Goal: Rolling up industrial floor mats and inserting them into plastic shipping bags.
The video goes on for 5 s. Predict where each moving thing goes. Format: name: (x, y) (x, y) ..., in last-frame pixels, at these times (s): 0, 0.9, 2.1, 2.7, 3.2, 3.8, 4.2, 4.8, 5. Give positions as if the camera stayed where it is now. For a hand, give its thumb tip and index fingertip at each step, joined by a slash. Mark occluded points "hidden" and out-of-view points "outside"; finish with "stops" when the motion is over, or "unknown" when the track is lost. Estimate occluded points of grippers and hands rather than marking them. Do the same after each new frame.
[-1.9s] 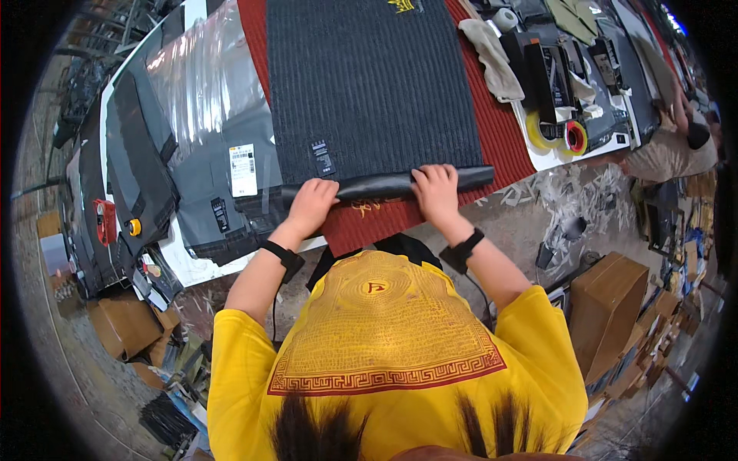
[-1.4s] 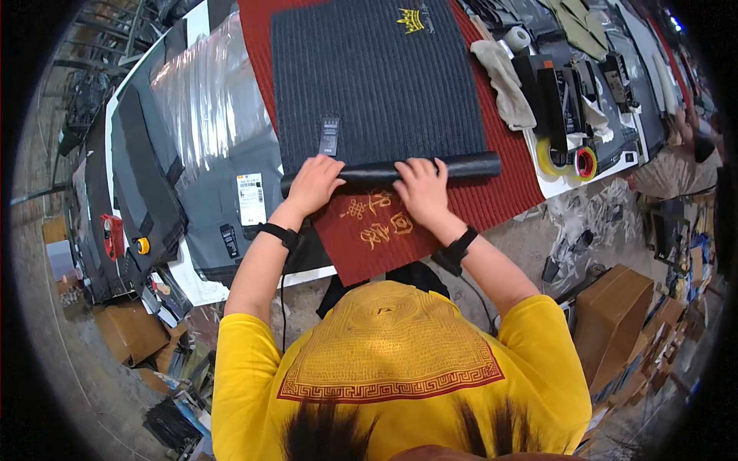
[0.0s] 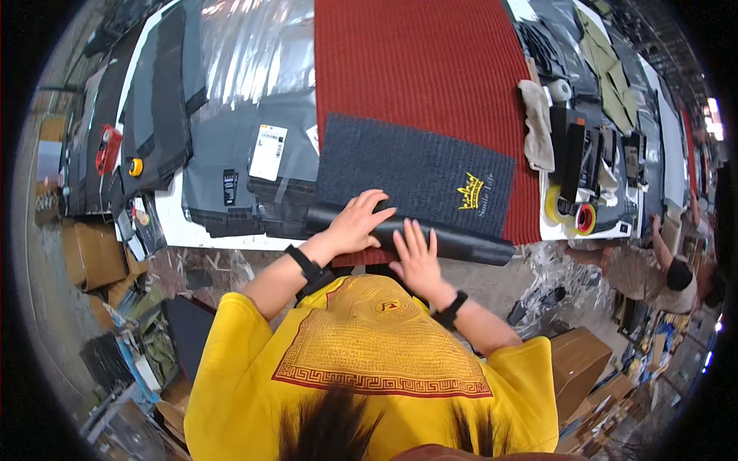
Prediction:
dark gray ribbed mat with crown logo: (413, 190) (407, 180) (403, 200) (401, 201) (402, 201) (384, 189) (351, 137) stops
left hand: (375, 237)/(393, 209) (381, 146)/(387, 128) (309, 84)/(303, 83) (253, 31)/(253, 32) (279, 81)/(281, 78) (293, 74)/(286, 76) (295, 73)/(291, 72) (300, 82)/(295, 79) (302, 79)/(295, 73)
right hand: (393, 262)/(398, 229) (418, 210)/(435, 184) (409, 238)/(433, 213) (408, 239)/(432, 212) (409, 237)/(432, 210) (385, 228)/(413, 206) (345, 169)/(374, 152) (344, 161)/(372, 149) (347, 163)/(375, 150)

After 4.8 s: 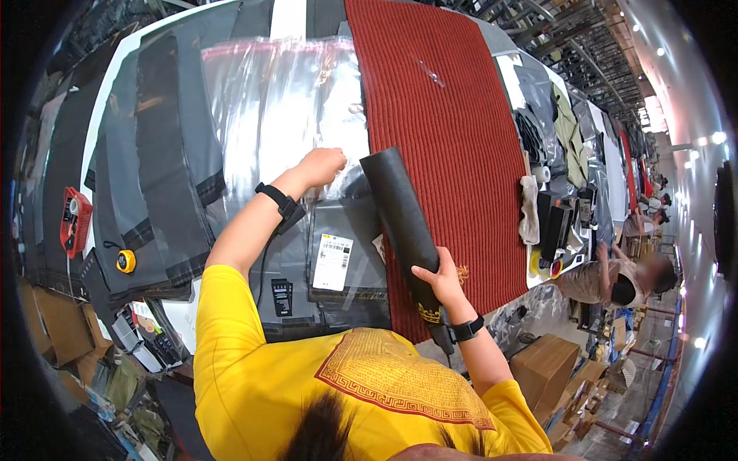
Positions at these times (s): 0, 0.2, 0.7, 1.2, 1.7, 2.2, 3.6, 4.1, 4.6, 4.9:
dark gray ribbed mat with crown logo: (412, 242) (416, 245) (406, 244) (401, 242) (390, 239) (397, 254) (520, 290) (435, 272) (443, 265) (460, 256)
clear plastic bag: (288, 121) (289, 121) (287, 121) (283, 117) (151, 99) (244, 167) (457, 243) (438, 229) (466, 230) (464, 233)
left hand: (341, 173)/(334, 169) (346, 172)/(339, 164) (323, 122)/(316, 120) (237, 52)/(236, 54) (67, 72)/(74, 62) (267, 79)/(263, 78) (426, 330)/(448, 308) (363, 242)/(359, 253) (417, 219)/(418, 225) (423, 229)/(458, 220)
right hand: (413, 268)/(428, 252) (417, 271)/(431, 254) (403, 258)/(424, 249) (402, 260)/(422, 250) (398, 258)/(417, 248) (406, 283)/(420, 264) (511, 321)/(531, 311) (430, 281)/(444, 267) (446, 256)/(452, 255) (433, 283)/(449, 265)

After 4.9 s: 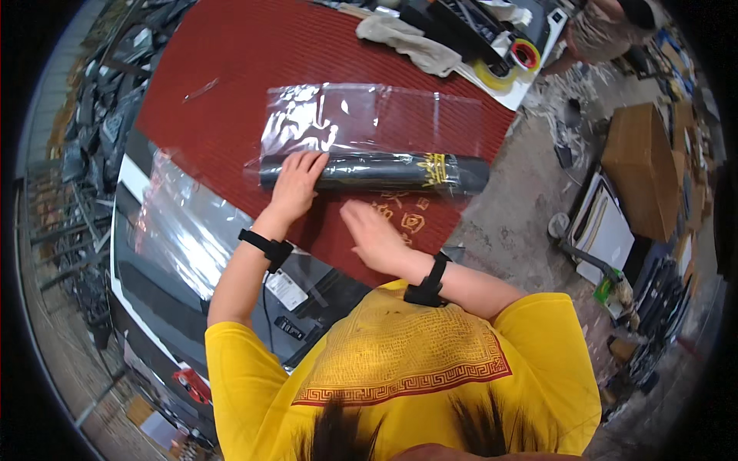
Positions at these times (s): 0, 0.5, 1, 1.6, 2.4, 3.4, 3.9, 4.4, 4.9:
dark gray ribbed mat with crown logo: (375, 173) (397, 198) (390, 175) (364, 250) (287, 356) (321, 375) (391, 314) hidden hidden
clear plastic bag: (371, 138) (388, 170) (382, 164) (355, 248) (283, 355) (321, 375) (391, 314) hidden hidden
long gray shipping bag: (177, 321) (177, 321) (177, 321) (177, 321) (177, 323) (200, 352) (341, 229) (385, 252) (383, 235)
left hand: (313, 194)/(326, 155) (332, 217)/(340, 183) (350, 188)/(347, 196) (371, 261)/(361, 242) (237, 331)/(236, 326) (296, 360)/(302, 361) (372, 287)/(373, 282) (385, 318)/(383, 316) (402, 320)/(400, 318)
right hand: (361, 231)/(354, 205) (462, 208)/(459, 170) (396, 183)/(388, 158) (403, 264)/(386, 244) (303, 370)/(304, 349) (282, 351)/(287, 334) (401, 275)/(401, 266) (425, 316)/(431, 311) (417, 296)/(415, 299)

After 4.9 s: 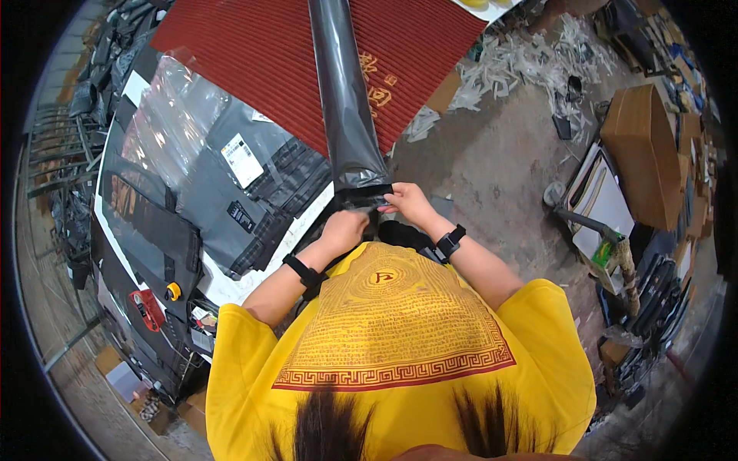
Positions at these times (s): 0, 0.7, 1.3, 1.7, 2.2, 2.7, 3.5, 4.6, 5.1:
long gray shipping bag: (344, 92) (344, 95) (340, 95) (339, 47) (352, 83) (335, 84) (337, 81) (351, 74) (341, 59)
white shipping label with yellow corner: (242, 160) (242, 160) (242, 160) (242, 160) (243, 160) (249, 158) (309, 137) (370, 89) (369, 105)
left hand: (366, 224)/(365, 222) (388, 207)/(389, 200) (336, 180)/(352, 158) (348, 124)/(356, 134) (271, 173)/(262, 173) (248, 178)/(242, 185) (334, 177)/(327, 151) (375, 116)/(378, 94) (369, 64)/(326, 66)
right hand: (385, 196)/(383, 199) (389, 207)/(381, 204) (402, 196)/(394, 196) (359, 104)/(381, 90) (374, 141)/(399, 128) (375, 149)/(372, 119) (345, 181)/(339, 177) (391, 144)/(395, 110) (372, 157)/(393, 123)

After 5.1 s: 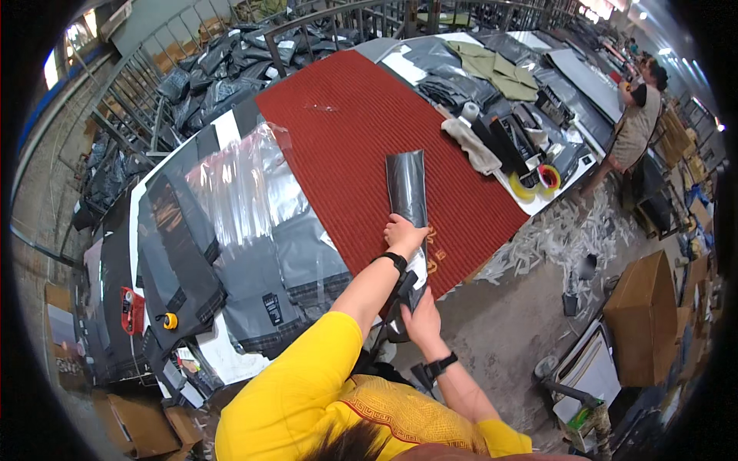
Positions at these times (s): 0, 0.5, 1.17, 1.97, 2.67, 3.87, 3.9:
red ribbed mat with gold characters: (375, 156) (375, 156) (390, 180) (388, 189) (387, 184) (373, 199) (371, 197)
long gray shipping bag: (408, 219) (378, 194) hidden hidden hidden hidden hidden
white shipping label with yellow corner: (417, 267) (386, 281) hidden hidden hidden hidden hidden
white shipping label: hidden hidden (341, 240) (296, 269) (269, 274) stops
left hand: (427, 231)/(393, 218) (391, 254)/(356, 214) (339, 238)/(333, 246) (300, 284)/(299, 280) (270, 295)/(267, 282) (256, 323)/(254, 320) (256, 322)/(254, 320)
right hand: (404, 309)/(430, 288) (392, 326)/(392, 302) (393, 317)/(399, 288) (380, 308)/(381, 304) (373, 313)/(375, 309) (464, 210)/(462, 201) (466, 205)/(463, 195)

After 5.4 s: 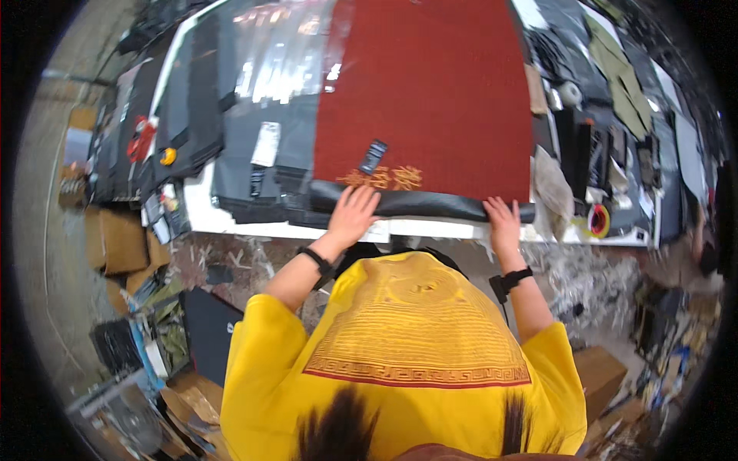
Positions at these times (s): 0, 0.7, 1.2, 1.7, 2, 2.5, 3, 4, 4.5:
red ribbed mat with gold characters: (424, 98) (432, 96) (429, 70) (432, 42) (436, 31) (439, 69) (428, 37) (448, 25) (460, 68)
left hand: (374, 213)/(379, 196) (369, 201)/(376, 187) (370, 160)/(377, 147) (378, 113)/(383, 95) (383, 100)/(396, 78) (402, 165)/(412, 140) (401, 94)/(399, 74) (417, 51)/(436, 32) (422, 101)/(429, 73)
right hand: (492, 218)/(488, 202) (481, 193)/(488, 178) (461, 156)/(466, 142) (443, 132)/(448, 102) (459, 107)/(455, 87) (456, 162)/(465, 130) (442, 106)/(445, 80) (492, 76)/(481, 42) (456, 90)/(463, 69)

